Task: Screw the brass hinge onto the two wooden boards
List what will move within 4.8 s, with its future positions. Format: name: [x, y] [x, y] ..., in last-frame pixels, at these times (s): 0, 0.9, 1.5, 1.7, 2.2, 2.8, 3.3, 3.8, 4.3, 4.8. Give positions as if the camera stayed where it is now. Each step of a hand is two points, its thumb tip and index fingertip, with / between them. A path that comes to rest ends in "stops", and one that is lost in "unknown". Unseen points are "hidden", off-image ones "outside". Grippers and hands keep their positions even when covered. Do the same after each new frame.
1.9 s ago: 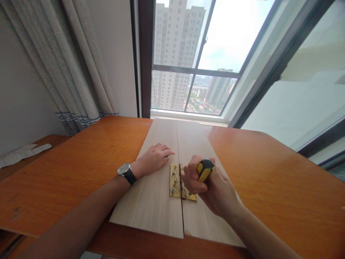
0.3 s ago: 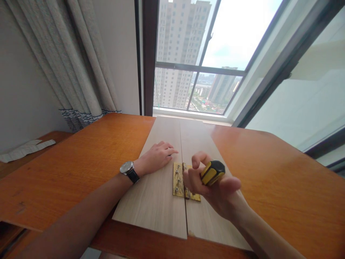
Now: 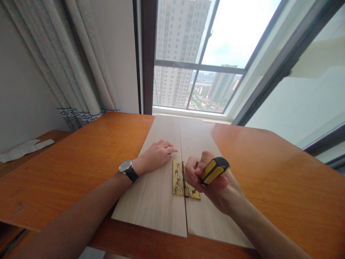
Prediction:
yellow and black screwdriver: [210, 173] [208, 170] [207, 168] [208, 166] [204, 172] [206, 171] [205, 167] [213, 166] [206, 167] [205, 165]
right hand: [221, 178]/[199, 180] [217, 154]/[194, 166] [217, 155]/[198, 178] [223, 157]/[198, 166] [211, 161]/[199, 176] [216, 168]/[190, 177] [218, 153]/[197, 168] [230, 158]/[201, 166] [221, 157]/[194, 170] [218, 151]/[191, 156]

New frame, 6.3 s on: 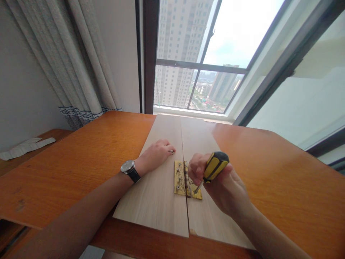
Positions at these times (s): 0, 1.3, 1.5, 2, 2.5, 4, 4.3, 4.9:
yellow and black screwdriver: [212, 170] [213, 168] [214, 164] [209, 166] [210, 163] [210, 164] [214, 163] [210, 163]
right hand: [228, 164]/[200, 176] [223, 160]/[198, 175] [230, 154]/[200, 165] [218, 165]/[199, 169] [219, 153]/[195, 152] [213, 155]/[211, 154] [223, 162]/[210, 161] [220, 155]/[199, 145]

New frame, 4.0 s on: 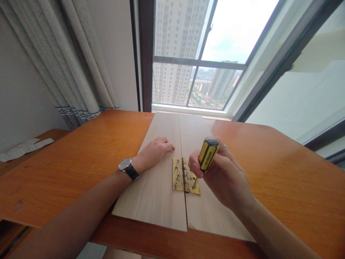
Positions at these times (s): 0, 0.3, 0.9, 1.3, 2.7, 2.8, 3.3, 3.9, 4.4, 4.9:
right hand: [209, 150]/[207, 149] [218, 156]/[206, 156] [215, 149]/[195, 141] [213, 148]/[191, 143] [217, 147]/[191, 149] [225, 154]/[193, 147] [192, 160]/[192, 150] [209, 156]/[200, 150] [203, 160]/[194, 147] [214, 162]/[229, 139]

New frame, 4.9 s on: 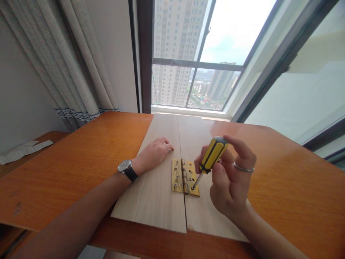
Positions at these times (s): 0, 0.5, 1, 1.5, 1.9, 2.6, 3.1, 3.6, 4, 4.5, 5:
yellow and black screwdriver: [210, 158] [207, 156] [210, 155] [217, 157] [220, 160] [213, 154] [214, 155] [217, 155] [217, 155] [214, 152] [232, 148]
left hand: [168, 151]/[173, 152] [169, 151]/[173, 152] [189, 172]/[189, 168] [191, 163]/[192, 173] [193, 172]/[192, 175] [195, 198]/[193, 183] [196, 195]/[195, 186] [196, 192]/[193, 189] stops
right hand: [212, 163]/[226, 140] [196, 167]/[220, 138] [207, 162]/[219, 135] [208, 161]/[228, 141] [224, 157]/[220, 146] [207, 158]/[225, 137] [218, 155]/[227, 135] [220, 156]/[228, 128] [201, 161]/[228, 130] [216, 157]/[238, 127] [237, 149]/[262, 123]

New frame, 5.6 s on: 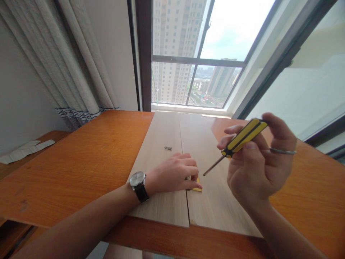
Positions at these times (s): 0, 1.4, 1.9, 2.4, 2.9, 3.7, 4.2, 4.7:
yellow and black screwdriver: [239, 142] [210, 148] [199, 146] [197, 149] [196, 150] stops
left hand: [203, 190]/[192, 184] [173, 143]/[175, 143] [170, 146]/[177, 146] [170, 151]/[176, 148] stops
right hand: [243, 140]/[268, 116] [210, 150]/[223, 127] [197, 153]/[213, 137] [196, 156]/[210, 139] [195, 158]/[207, 142] [194, 158]/[205, 144] stops

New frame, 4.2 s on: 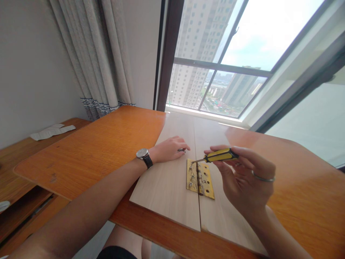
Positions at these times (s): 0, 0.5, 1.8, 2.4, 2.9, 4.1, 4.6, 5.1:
yellow and black screwdriver: [217, 156] [218, 155] [211, 147] [210, 148] [211, 150] [210, 146] [221, 147] [211, 141]
right hand: [213, 163]/[231, 151] [214, 163]/[231, 150] [210, 157]/[220, 139] [205, 149]/[215, 141] [224, 134]/[213, 157] [207, 130]/[218, 137] [213, 125]/[208, 145] [211, 140]/[209, 135]

